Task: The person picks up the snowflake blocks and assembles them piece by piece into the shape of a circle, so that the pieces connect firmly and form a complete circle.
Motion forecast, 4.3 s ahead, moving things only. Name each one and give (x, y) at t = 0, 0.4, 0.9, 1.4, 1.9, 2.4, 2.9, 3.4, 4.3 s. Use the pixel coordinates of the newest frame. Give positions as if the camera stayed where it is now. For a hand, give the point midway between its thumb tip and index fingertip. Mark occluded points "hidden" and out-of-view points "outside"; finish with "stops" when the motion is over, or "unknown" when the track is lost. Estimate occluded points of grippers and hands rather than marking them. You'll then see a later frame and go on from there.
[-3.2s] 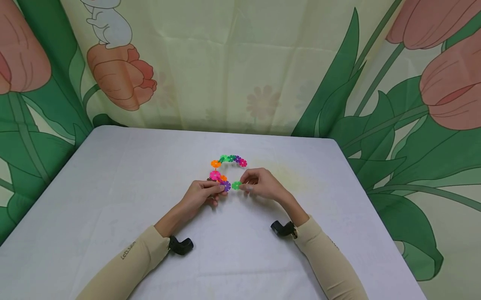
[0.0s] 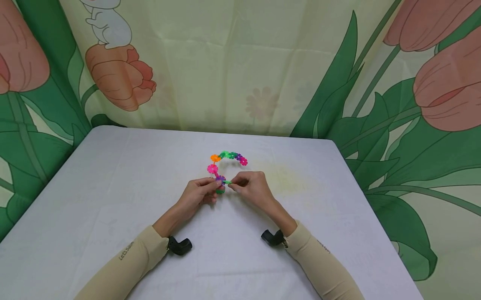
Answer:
light green snowflake block: (227, 182) (222, 179) (217, 176) (216, 176) (217, 177) stops
left hand: (224, 184) (218, 179) (212, 173) (211, 173) (212, 175) stops

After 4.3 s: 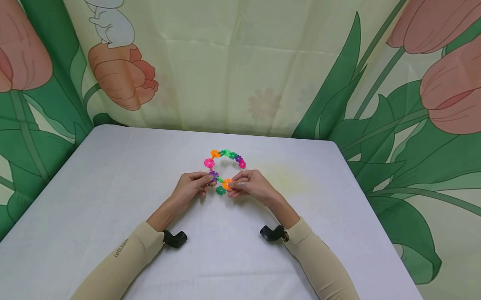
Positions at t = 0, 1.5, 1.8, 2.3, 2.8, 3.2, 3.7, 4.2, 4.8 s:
left hand: (215, 177) (216, 178) (216, 178) (216, 180) (217, 180) (217, 177) (224, 186) (221, 182) (221, 182)
right hand: (231, 185) (232, 184) (231, 185) (232, 187) (232, 187) (231, 185) (228, 185) (228, 182) (223, 194)

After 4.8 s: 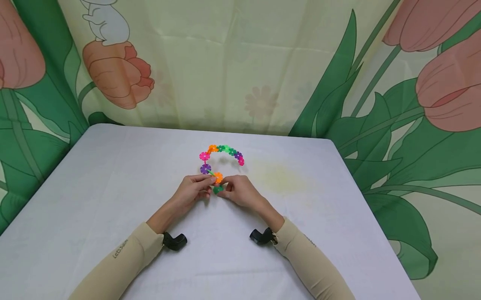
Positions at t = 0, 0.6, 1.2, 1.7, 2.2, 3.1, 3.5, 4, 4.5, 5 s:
dark green snowflake block: (218, 189) (226, 190) (230, 180) (228, 179) (227, 180) (227, 181) (226, 182) (224, 180) (220, 176) (221, 176)
right hand: (220, 192) (229, 191) (235, 182) (233, 181) (233, 182) (231, 184) (230, 185) (229, 183) (222, 186) (212, 182)

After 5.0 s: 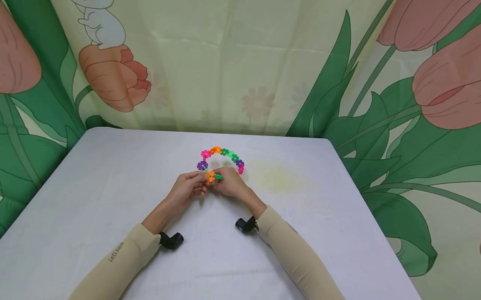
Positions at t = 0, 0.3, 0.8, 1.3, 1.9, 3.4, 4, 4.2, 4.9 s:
brown snowflake block: hidden (213, 183) (215, 183) (226, 181) (229, 179) (227, 181) stops
right hand: (210, 184) (214, 187) (216, 186) (228, 185) (230, 180) (227, 187) (228, 185) (229, 184) (227, 188)

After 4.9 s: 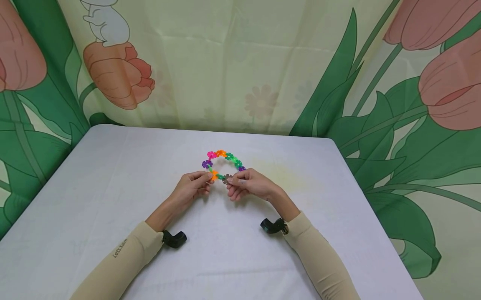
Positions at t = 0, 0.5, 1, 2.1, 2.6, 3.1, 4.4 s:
orange snowflake block: (214, 175) (208, 174) stops
right hand: (230, 187) (226, 186) (227, 185) (238, 169) stops

